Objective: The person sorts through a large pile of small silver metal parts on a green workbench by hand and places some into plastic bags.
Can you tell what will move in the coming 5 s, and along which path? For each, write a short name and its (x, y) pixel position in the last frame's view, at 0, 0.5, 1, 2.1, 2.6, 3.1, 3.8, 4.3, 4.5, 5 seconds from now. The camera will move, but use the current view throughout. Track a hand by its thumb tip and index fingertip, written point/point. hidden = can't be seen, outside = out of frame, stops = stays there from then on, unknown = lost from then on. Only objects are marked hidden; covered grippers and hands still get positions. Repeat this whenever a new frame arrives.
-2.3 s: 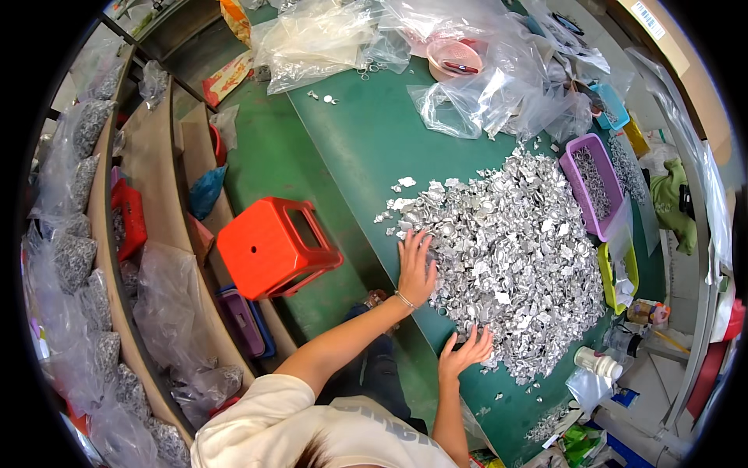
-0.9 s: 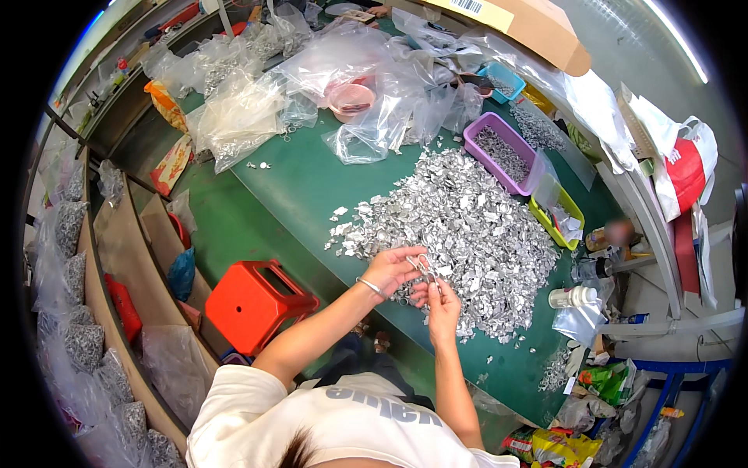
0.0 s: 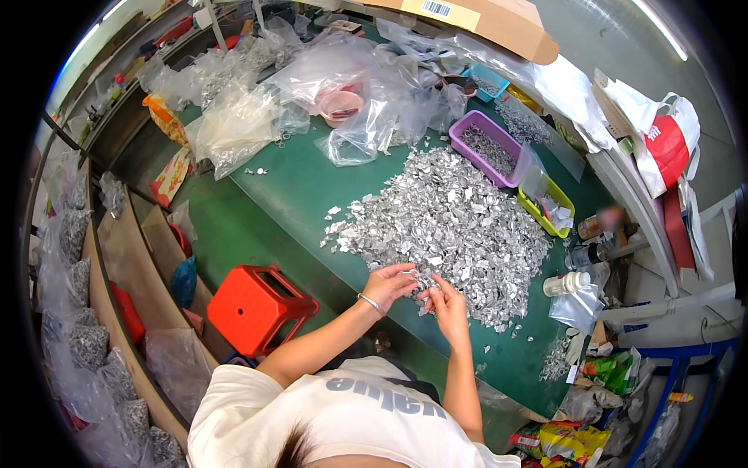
red plastic stool: (257, 309) (257, 309) (257, 309) (257, 309) (257, 309) (257, 309) (254, 306) (310, 350) (316, 357) (305, 326)
small cluster of silver metal parts: (422, 282) (420, 297) (422, 311) hidden hidden hidden hidden hidden hidden hidden
left hand: (409, 274)/(412, 265) (413, 291)/(416, 287) (414, 300)/(421, 300) (425, 265)/(428, 258) (361, 309)/(369, 303) (319, 363)/(316, 360) (263, 331)/(272, 330) (315, 393)/(321, 382) (349, 390)/(355, 389) (321, 326)/(315, 314)
right hand: (431, 289)/(429, 278) (429, 295)/(433, 290) (430, 309)/(426, 306) (499, 281)/(512, 270) unknown

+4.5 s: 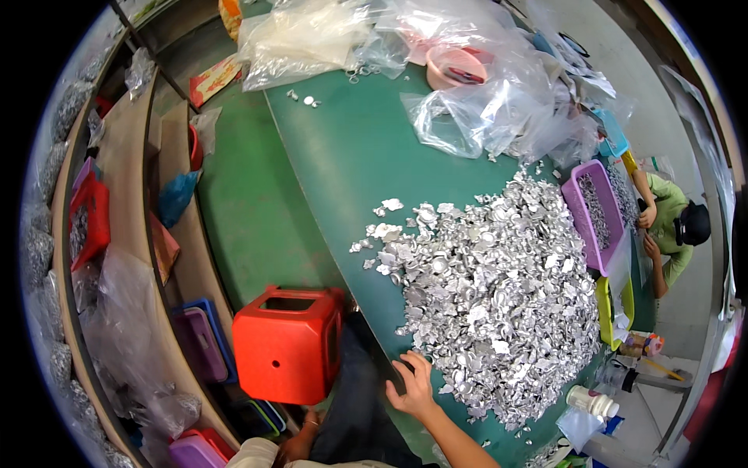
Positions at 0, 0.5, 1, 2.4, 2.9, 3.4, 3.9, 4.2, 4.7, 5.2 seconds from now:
red plastic stool: (289, 347) (287, 341) (311, 312) (311, 312) (311, 312) (278, 319) (280, 314) (267, 315) hidden hidden
left hand: (310, 396)/(316, 395) (307, 340)/(306, 323) (395, 245)/(390, 216) (723, 246)/(736, 238) (643, 245)/(678, 237) (314, 315)/(313, 310) (292, 332)/(290, 321) (284, 322)/(283, 305) (279, 326)/(274, 312) (276, 317)/(271, 306)
right hand: (389, 382)/(395, 363) (380, 377)/(386, 360) (439, 372)/(442, 364) unknown

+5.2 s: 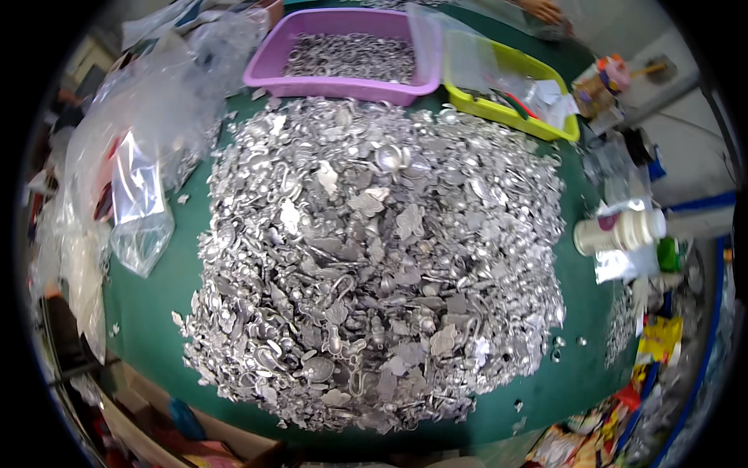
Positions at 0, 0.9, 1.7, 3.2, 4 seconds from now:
left hand: (295, 424)/(286, 419) outside unknown
right hand: (352, 402)/(360, 391) (381, 431)/(382, 412) (408, 458)/(406, 436) unknown

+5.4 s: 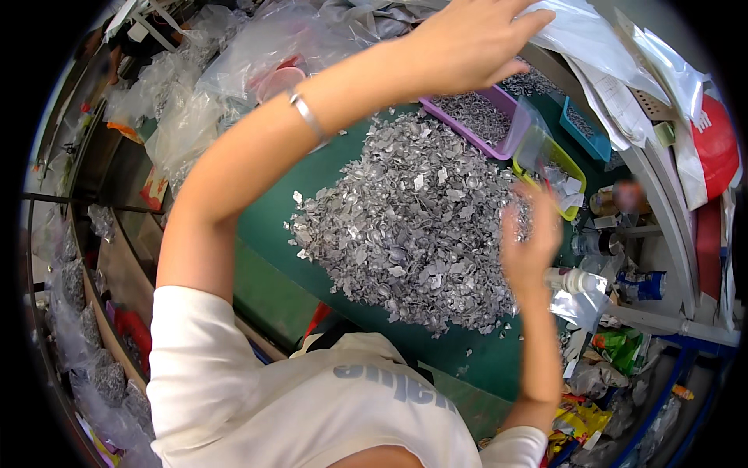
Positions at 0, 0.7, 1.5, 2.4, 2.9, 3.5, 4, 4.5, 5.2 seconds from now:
large translucent plastic bag: (584, 41) (577, 76) stops
small silver metal part: hidden hidden hidden hidden hidden hidden (424, 264) (435, 264) (514, 158)
left hand: (525, 50)/(551, 20) (373, 274)/(383, 251) (366, 227)/(369, 214) (349, 207)/(361, 197) (415, 237)/(421, 217) (409, 238)/(417, 219) (416, 263)/(425, 253) (415, 254)/(423, 248) (416, 250)/(422, 248)
right hand: (507, 210)/(519, 185) (406, 293)/(413, 274) (441, 263)/(444, 256) (400, 250)/(406, 241) (449, 261)/(455, 257) (427, 261)/(432, 256) (421, 268)/(433, 262) (432, 270)/(442, 263) (517, 155)/(515, 154)

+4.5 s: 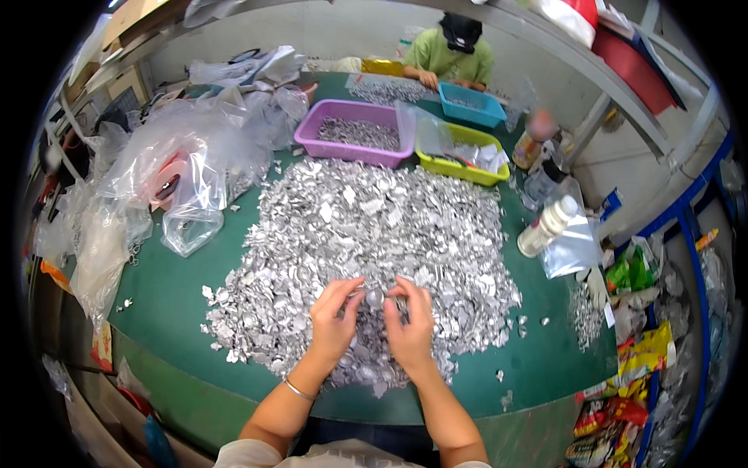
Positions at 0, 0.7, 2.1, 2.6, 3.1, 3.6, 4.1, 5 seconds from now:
small silver metal part: (389, 290) (412, 145) (447, 138) hidden hidden hidden hidden hidden
handful of rounded silver metal parts: hidden hidden hidden hidden hidden (400, 389) (403, 372) (331, 359)
left hand: (358, 293)/(363, 277) (358, 291)/(363, 282) (364, 288)/(367, 280) (356, 281)/(359, 276) (366, 272)/(363, 270) (376, 388)/(379, 383) (355, 360)/(354, 346) (325, 353)/(324, 339)
right hand: (390, 300)/(396, 283) (413, 139)/(411, 143) (445, 136)/(443, 139) (416, 254)/(421, 243) (417, 340)/(419, 329) (389, 389)/(390, 377) (393, 368)/(400, 361) (381, 370)/(376, 360)

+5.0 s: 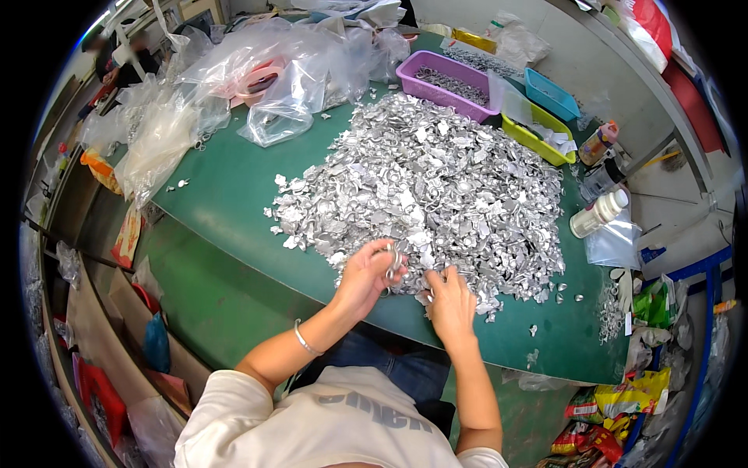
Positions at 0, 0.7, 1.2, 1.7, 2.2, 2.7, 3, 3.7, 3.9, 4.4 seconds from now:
handful of rounded silver metal parts: (393, 263) (396, 299) (380, 306) (350, 290) (348, 270) (323, 273) (317, 268) (411, 268) (440, 285) (558, 316)
rounded silver metal part: hidden hidden hidden (378, 192) (383, 222) (328, 264) hidden hidden hidden hidden
rounded silver metal part: hidden hidden hidden hidden hidden (329, 197) (343, 205) hidden hidden hidden
left hand: (390, 255)/(391, 243) (390, 280)/(418, 287) (377, 275)/(399, 270) (340, 266)/(365, 256) (332, 251)/(355, 234) (305, 252)/(322, 238) (298, 245)/(317, 226) (417, 268)/(417, 231) (448, 285)/(460, 255) (411, 276)/(423, 260)
right hand: (431, 291)/(431, 278) (395, 309)/(399, 293) (394, 235)/(397, 217) (368, 193)/(374, 180) (390, 211)/(391, 217) (328, 204)/(327, 193) (342, 194)/(345, 190) (419, 258)/(415, 235) (459, 272)/(449, 254) (576, 310)/(572, 303)

